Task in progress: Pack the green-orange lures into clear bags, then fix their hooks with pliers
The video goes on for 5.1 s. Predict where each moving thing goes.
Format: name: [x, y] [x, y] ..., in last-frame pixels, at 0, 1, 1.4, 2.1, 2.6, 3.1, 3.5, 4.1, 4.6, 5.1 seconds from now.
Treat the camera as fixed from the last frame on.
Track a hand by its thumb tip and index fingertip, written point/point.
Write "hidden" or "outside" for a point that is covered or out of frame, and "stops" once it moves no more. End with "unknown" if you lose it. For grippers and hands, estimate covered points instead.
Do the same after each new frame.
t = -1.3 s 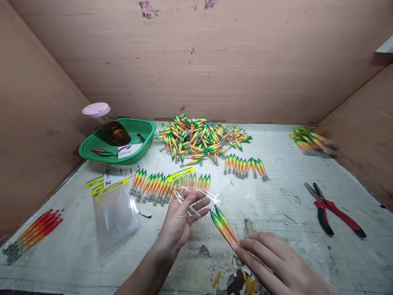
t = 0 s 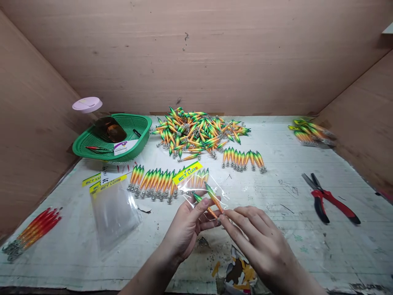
clear bag with yellow header: [201, 195] [208, 203] [209, 201] [210, 207] [210, 207] [209, 209] [208, 210] [208, 207] [208, 207] [210, 209]
pair of green-orange lures: [209, 205] [207, 208] [210, 210] [211, 208] [212, 209] [207, 213] [203, 212] [204, 212] [203, 210] [204, 215]
pair of green-orange lures: [259, 161] [259, 161] [259, 161] [259, 161] [259, 161] [259, 161] [259, 160] [263, 166] [234, 222] [221, 209]
left hand: [213, 196]/[210, 192] [204, 192]/[217, 195] [211, 199]/[223, 194] [211, 202]/[217, 190] [214, 204]/[218, 191] [209, 200]/[218, 190] [205, 200]/[214, 193] [204, 196]/[211, 192] [205, 195]/[213, 190] [208, 199]/[216, 193]
right hand: [237, 233]/[220, 218] [237, 227]/[226, 219] [231, 227]/[237, 226] [232, 223]/[230, 219] [235, 222]/[230, 214] [234, 228]/[225, 221] [267, 174]/[266, 171] [273, 184]/[265, 178] [260, 251]/[240, 248] [248, 234]/[240, 229]

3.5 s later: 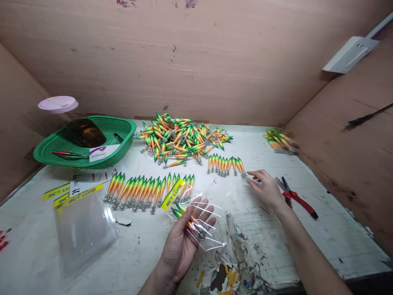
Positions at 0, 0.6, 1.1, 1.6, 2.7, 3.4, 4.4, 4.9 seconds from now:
clear bag with yellow header: [193, 218] [193, 215] [194, 215] [196, 216] [191, 217] [192, 222] [189, 222] [186, 222]
pair of green-orange lures: [188, 220] [189, 220] [188, 218] [190, 223] [187, 226] [190, 232] [186, 231] [183, 228]
pair of green-orange lures: [240, 166] [244, 172] [217, 228] [205, 217] [198, 217] [200, 221] [195, 220] [192, 220]
left hand: [190, 207]/[200, 200] [190, 204]/[196, 199] [191, 203]/[198, 197] [193, 207]/[201, 199] [194, 211]/[195, 203] [200, 214]/[204, 209] [193, 213]/[194, 203] [190, 211]/[191, 203]
right hand: [247, 179]/[246, 176] [252, 188]/[245, 183] [241, 255]/[224, 253] [231, 239]/[224, 234] [225, 231]/[223, 231] [223, 234]/[220, 235] [224, 235]/[217, 226] [233, 173]/[234, 168]

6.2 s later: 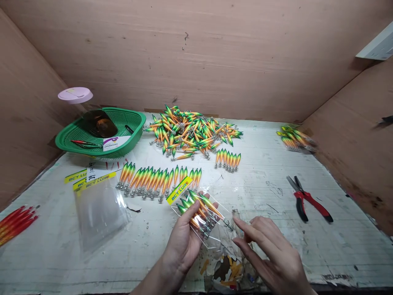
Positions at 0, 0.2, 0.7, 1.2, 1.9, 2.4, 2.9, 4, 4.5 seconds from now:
clear bag with yellow header: [196, 211] [198, 211] [202, 209] [204, 209] [202, 211] [203, 213] [203, 211] [205, 212] [205, 213]
pair of green-orange lures: [192, 218] [193, 218] [197, 218] [199, 219] [198, 221] [199, 223] [200, 222] stops
pair of green-orange lures: [201, 211] [203, 211] [205, 211] [208, 212] [208, 213] [209, 215] [209, 215] [211, 216] [212, 216]
green-orange lure: [212, 209] [214, 210] [218, 207] [221, 208] [219, 208] [219, 208] [220, 209] [223, 211] [224, 212]
left hand: [200, 202]/[201, 194] [201, 203]/[204, 196] [207, 204]/[212, 200] [214, 204]/[215, 201] [213, 203]/[211, 201] [214, 205]/[211, 203] [215, 206]/[212, 204] [214, 207]/[217, 204] [215, 207]/[219, 206]
right hand: [240, 236]/[232, 224] [238, 233]/[234, 235] [238, 229]/[239, 235] [240, 229]/[241, 236] [239, 229]/[238, 226] [239, 230]/[238, 228] [241, 234]/[239, 233] stops

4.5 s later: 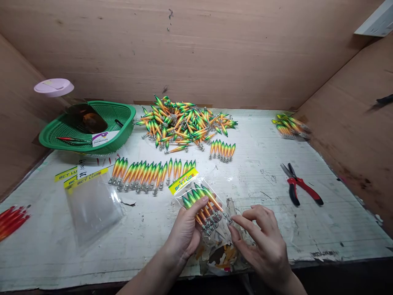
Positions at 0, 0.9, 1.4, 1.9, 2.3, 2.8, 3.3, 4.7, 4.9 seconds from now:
clear bag with yellow header: [198, 203] [200, 203] [200, 205] [202, 203] [216, 204] [221, 199] [221, 192] [222, 197] [222, 197]
pair of green-orange lures: [196, 212] [196, 212] [196, 212] [199, 212] [210, 204] [214, 200] hidden [215, 198] [215, 198]
pair of green-orange lures: [205, 206] [205, 205] [205, 206] [208, 206] [217, 201] [222, 200] [224, 193] [224, 198] [223, 197]
green-orange lure: [213, 201] [213, 200] [213, 201] [215, 201] [225, 198] [230, 200] [231, 194] [231, 198] [231, 198]
left hand: [208, 197]/[212, 196] [208, 195]/[212, 195] [206, 195]/[213, 195] [210, 197]/[214, 197] [227, 196]/[225, 196] [213, 223]/[220, 198] [217, 217]/[226, 195] [210, 219]/[203, 201] [210, 221]/[202, 201]
right hand: [235, 222]/[232, 220] [237, 221]/[233, 219] [236, 222]/[230, 220] [239, 221]/[234, 221] [241, 220]/[236, 223] [233, 219]/[230, 220] [232, 218]/[228, 215] [211, 232]/[211, 236] [210, 231]/[211, 239]

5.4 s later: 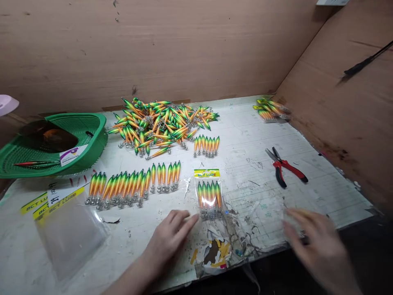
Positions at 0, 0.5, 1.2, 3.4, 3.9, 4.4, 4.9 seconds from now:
clear bag with yellow header: [209, 194] [210, 198] [210, 198] hidden [286, 129] stops
clear bag with yellow header: [70, 234] [70, 234] [70, 234] [24, 256] [13, 250] outside [164, 187]
green-orange lure: [217, 145] [217, 145] [217, 145] [217, 145] [215, 144] [217, 146] [224, 161]
left hand: [188, 228]/[201, 218] [196, 223]/[202, 231] [198, 211]/[198, 222] [29, 243]/[10, 255] unknown
right hand: [286, 224]/[281, 216] [233, 232]/[222, 234] [226, 208]/[226, 221] [222, 184]/[222, 179] [211, 156]/[212, 150] [212, 158]/[213, 153] [224, 172]/[222, 169]

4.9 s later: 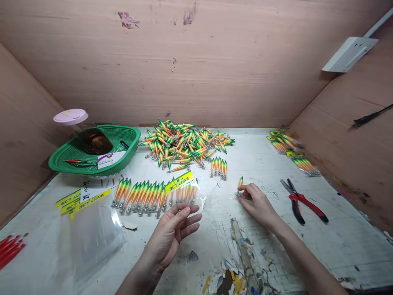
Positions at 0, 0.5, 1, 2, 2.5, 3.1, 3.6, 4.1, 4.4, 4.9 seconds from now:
clear bag with yellow header: [186, 202] [193, 200] [195, 212] [198, 219] [198, 224] [199, 221] [203, 223] [197, 226] stops
green-orange lure: [240, 185] [243, 183] [233, 190] [196, 217] [195, 220] [198, 225] [199, 227] [193, 229] [190, 228] [190, 225]
green-orange lure: [229, 171] [229, 171] [229, 171] [229, 171] [228, 180] [219, 229] [201, 221] [198, 224] [196, 223] [195, 221]
green-orange lure: [225, 169] [225, 169] [225, 169] [225, 169] [225, 169] [225, 169] [225, 169] [225, 168] [232, 174] [241, 220]
green-orange lure: [222, 168] [222, 168] [222, 168] [222, 168] [222, 168] [222, 168] [222, 168] [222, 168] [226, 175] [240, 240]
left hand: [192, 208]/[186, 206] [203, 212]/[195, 207] [204, 205]/[197, 203] [209, 211]/[208, 208] [194, 207]/[203, 204] [200, 208]/[208, 207] [200, 212]/[210, 207] [194, 209]/[202, 203] [192, 208]/[200, 204] [193, 206]/[199, 201]

